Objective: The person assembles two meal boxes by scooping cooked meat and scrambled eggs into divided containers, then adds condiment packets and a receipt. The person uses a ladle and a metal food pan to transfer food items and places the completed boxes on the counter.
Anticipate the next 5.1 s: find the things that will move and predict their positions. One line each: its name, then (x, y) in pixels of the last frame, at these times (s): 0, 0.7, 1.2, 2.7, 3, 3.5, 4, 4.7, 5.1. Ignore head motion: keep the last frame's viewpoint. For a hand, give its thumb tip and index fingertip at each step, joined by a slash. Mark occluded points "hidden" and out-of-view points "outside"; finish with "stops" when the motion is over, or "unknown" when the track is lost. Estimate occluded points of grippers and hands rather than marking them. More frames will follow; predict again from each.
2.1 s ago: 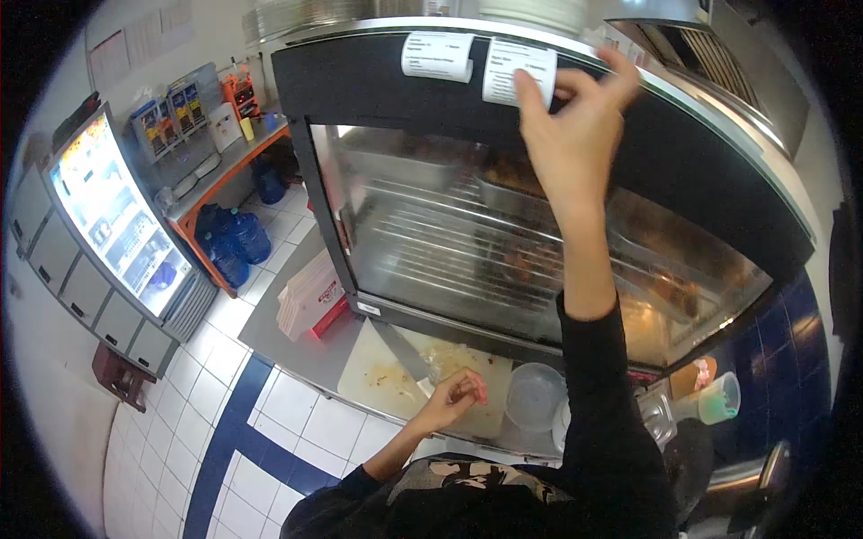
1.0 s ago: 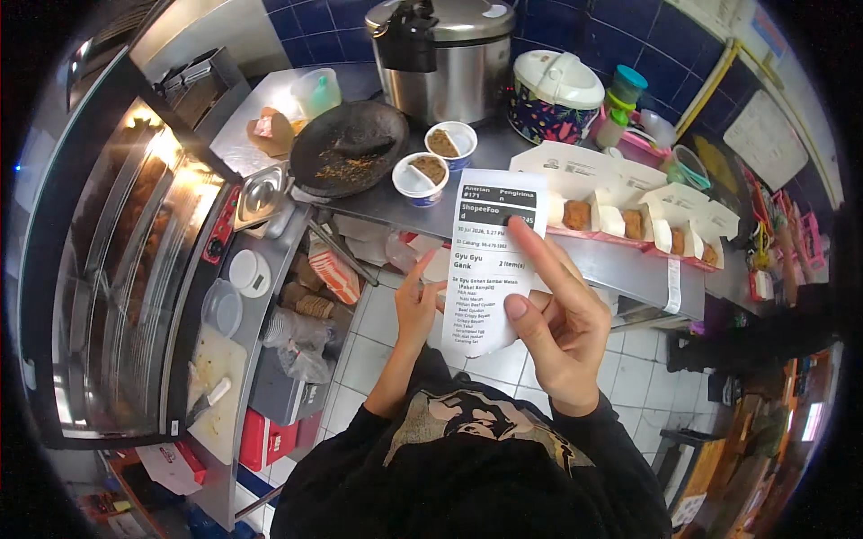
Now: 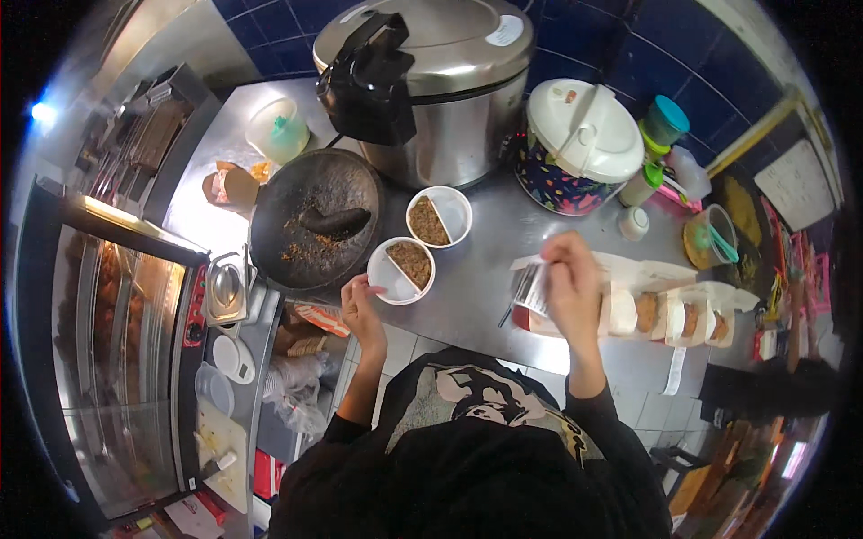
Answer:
printed order receipt: (531, 286) (479, 322) (682, 451) (741, 303) (745, 307) (737, 324) (782, 256) (727, 292) (728, 291)
white divided bowl with dark meat: (401, 269) (379, 351) (621, 396) (760, 325) stops
white divided bowl with brown meat: (438, 216) (442, 276) (688, 415) (759, 334) stops
black mesh food cover: hidden (749, 244) (749, 244) (749, 244) (749, 243) (771, 244) (774, 227) (748, 243) (746, 242)
small black ladle: hidden hidden hidden (755, 263) (755, 263) (755, 263) (755, 263) (719, 270) (708, 250)
left hand: (356, 283)/(370, 283) (360, 376)/(348, 354) (594, 402)/(593, 381) (742, 297)/(738, 292) (746, 303)/(740, 300) (735, 323)/(733, 312) (785, 256)/(780, 241) (730, 288)/(728, 281) (730, 281)/(727, 275)
right hand: (545, 262)/(537, 251) (471, 286)/(476, 287) (691, 427)/(688, 425) (750, 280)/(739, 287) (750, 285)/(746, 287) (775, 269)/(773, 269) (763, 261)/(758, 254) (720, 280)/(718, 267) (710, 265)/(706, 253)

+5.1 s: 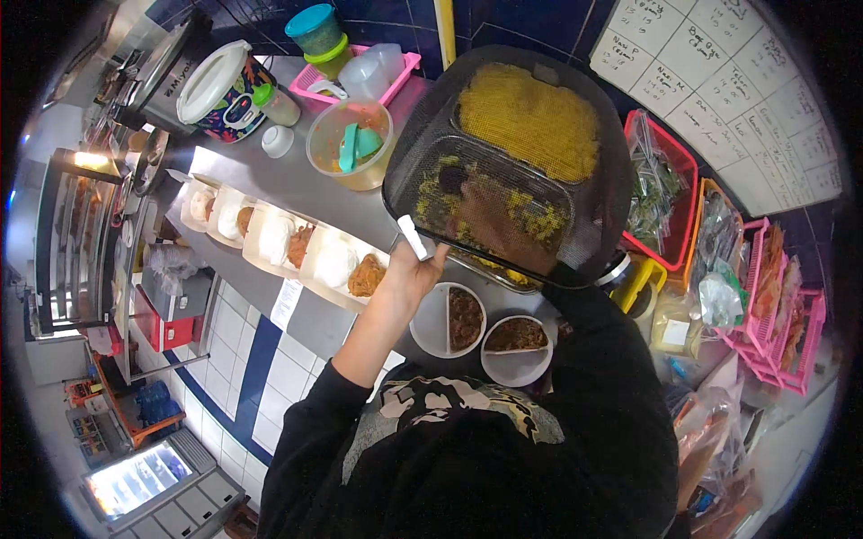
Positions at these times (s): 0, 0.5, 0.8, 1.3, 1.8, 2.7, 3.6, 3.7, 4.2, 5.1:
printed order receipt: (414, 237) (413, 235) (419, 229) (461, 247) (464, 236) (473, 241) (466, 235) (465, 232) (468, 213) (443, 137)
black mesh food cover: (508, 164) (503, 164) (508, 164) (518, 162) (517, 157) (521, 161) (527, 153) (533, 155) (534, 157) (544, 125)
small black ladle: (454, 179) (467, 232) (520, 270) (524, 271) (531, 266) (521, 269) (555, 270) (563, 290) (518, 365) (516, 374)
left hand: (418, 220)/(431, 212) (420, 223)/(432, 212) (426, 219)/(435, 210) (480, 243)/(489, 234) (485, 228)/(499, 223) (482, 226)/(497, 223) (473, 211)/(487, 208) (474, 211)/(487, 208) (494, 205)/(503, 202) (514, 148)/(527, 134)
right hand: (463, 203)/(464, 186) (490, 247)/(482, 231) (549, 281)/(541, 268) (552, 293)/(543, 279) (575, 284)/(556, 265) (533, 292)/(535, 269) (577, 269)/(571, 279) (581, 302)/(571, 306) (505, 400)/(519, 380) (506, 402)/(514, 388)

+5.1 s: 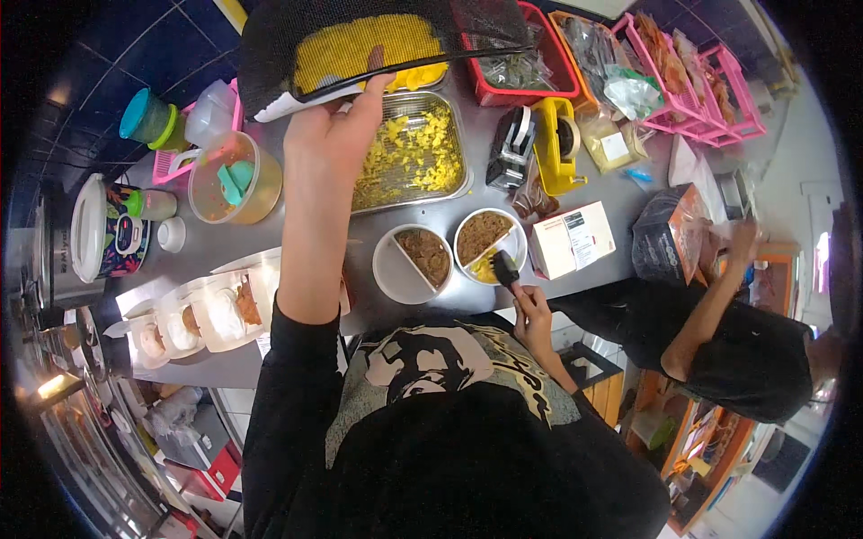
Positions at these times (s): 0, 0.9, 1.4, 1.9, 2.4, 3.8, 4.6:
printed order receipt: (297, 104) (282, 92) (272, 85) (262, 74) (263, 70) (294, 36) (309, 43)
black mesh food cover: (378, 43) (367, 38) (365, 30) (340, 9) (344, 7) (391, 0) (388, 24)
small black ladle: (506, 269) (496, 274) (540, 192) (431, 55) (422, 75) (460, 145) (413, 283)
left hand: (360, 69)/(366, 56) (285, 70)/(312, 50) (277, 62)/(305, 45) (277, 19)/outside (244, 50)/(262, 15) (264, 38)/(278, 10) (264, 37)/(280, 7)
right hand: (517, 300)/(514, 283) (514, 305)/(510, 279) (550, 227)/(542, 217) (458, 62)/(449, 58) (452, 70)/(441, 69) (481, 139)/(486, 144) (446, 297)/(439, 287)

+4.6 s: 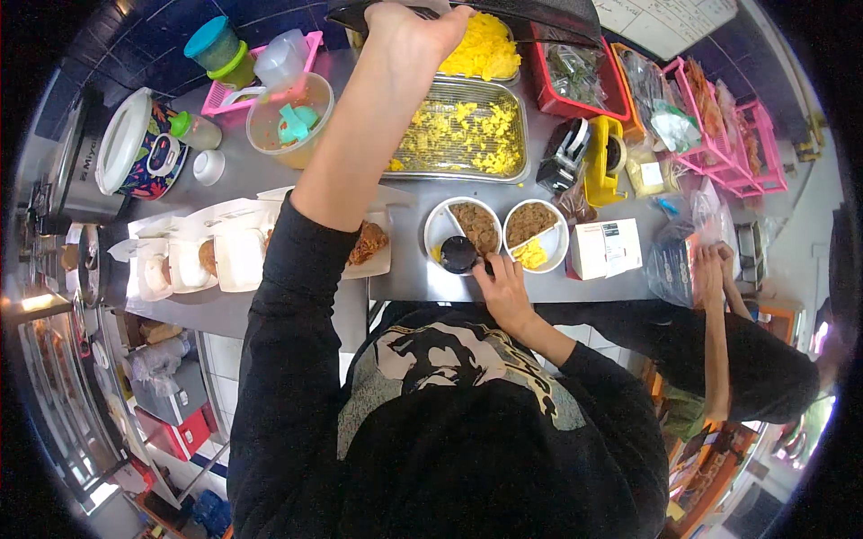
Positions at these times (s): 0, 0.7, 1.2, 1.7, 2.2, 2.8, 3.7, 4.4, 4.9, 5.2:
printed order receipt: (425, 5) outside outside outside (381, 8) (447, 220) (417, 237) (433, 228) (467, 192) (464, 222)
black mesh food cover: (492, 13) (509, 13) outside outside (457, 1) (441, 93) stops
small black ladle: (460, 255) (489, 208) (525, 46) (483, 35) stops
clear packet of green leaves: hidden hidden hidden (581, 67) (589, 87) (592, 229) (582, 267) (543, 241) (571, 235) (571, 235)
left hand: outside outside outside outside (354, 25)/(382, 17) (450, 201)/(447, 189) (429, 238)/(426, 223) (433, 235)/(431, 220) (478, 188)/(467, 176) (480, 205)/(454, 204)
right hand: (484, 279)/(480, 267) (504, 241)/(505, 235) (540, 67)/(537, 58) (571, 74)/(582, 73) (603, 96)/(607, 90) (599, 224)/(585, 210) (582, 264)/(580, 257) (532, 247)/(535, 247) (761, 177)/(761, 176) (732, 198)/(733, 198)

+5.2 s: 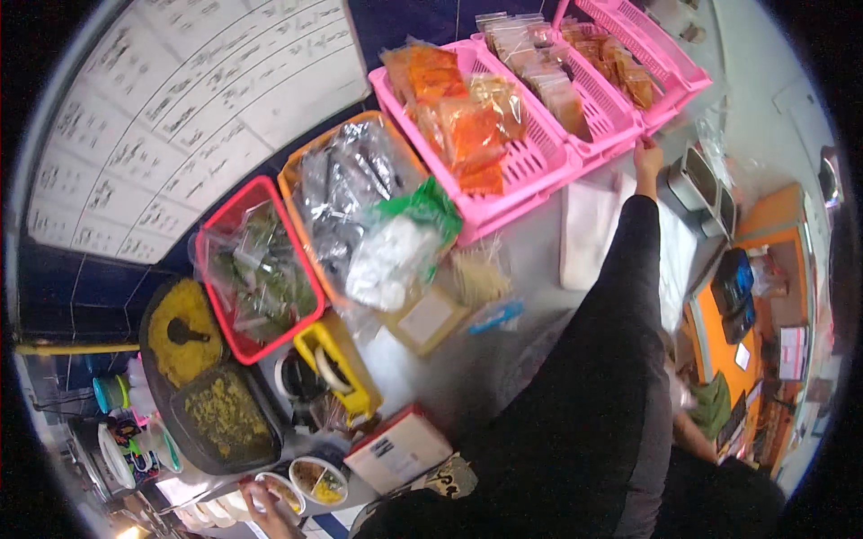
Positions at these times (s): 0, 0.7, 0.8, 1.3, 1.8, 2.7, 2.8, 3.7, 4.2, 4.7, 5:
printed order receipt: (256, 503) (266, 502) (267, 502) (274, 502) (264, 525) (319, 513) (313, 516) (265, 535) (342, 530) (416, 462) (427, 457)
chili sauce packet: hidden hidden hidden (646, 147) (492, 33) (337, 481) stops
chili sauce packet: hidden hidden hidden (644, 150) (456, 54) (326, 485) (335, 481) (273, 480) (267, 490) stops
closed red and white meal box: (398, 451) (398, 451) (398, 451) (398, 451) (398, 451) (398, 451) (398, 451) (398, 451) (400, 439) (530, 399) (556, 390)
left hand: (257, 490)/(255, 481) (257, 470)/(257, 467) (259, 469)/(260, 466) (273, 491)/(273, 483) (245, 528)/(236, 504) (328, 508)/(316, 494) (339, 490)/(331, 477) (276, 537)/(267, 522) (354, 530)/(340, 524) (416, 460)/(415, 449) (420, 454)/(420, 442)
right hand: (639, 142)/(641, 138) (637, 130)/(638, 125) (648, 133)/(648, 128) (653, 135)/(644, 132) (532, 49)/(508, 28) (362, 475)/(348, 468) (366, 475)/(351, 468) (272, 478)/(272, 474) (389, 442)/(391, 426) (462, 391)/(463, 381) (468, 326)/(478, 308)

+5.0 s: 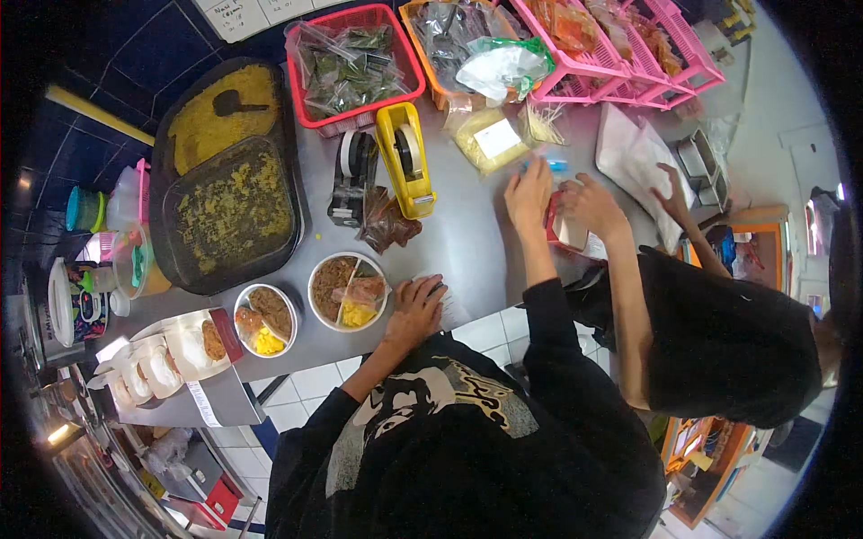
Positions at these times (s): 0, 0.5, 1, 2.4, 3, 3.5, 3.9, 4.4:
printed order receipt: (448, 305) (439, 298) (442, 292) (439, 277) (438, 285) stops
blue highlighter: (553, 166) (532, 231) (532, 216) (453, 270) (485, 281) (471, 288) (485, 282) (474, 292)
small clear plastic bag: (550, 160) (520, 226) (518, 196) stops
left hand: (436, 306)/(442, 288) (434, 310)/(439, 288) (445, 311)/(437, 279) (438, 292)/(429, 272) (447, 303)/(423, 263) (448, 305)/(423, 264) (448, 306)/(423, 265) (450, 310)/(423, 275)
right hand: (518, 171)/(529, 157) (500, 262)/(512, 244) (497, 254)/(516, 236) (449, 265)/(452, 261) (481, 280)/(484, 271) (462, 291)/(467, 279) (476, 281)/(482, 273) (463, 293)/(471, 284)

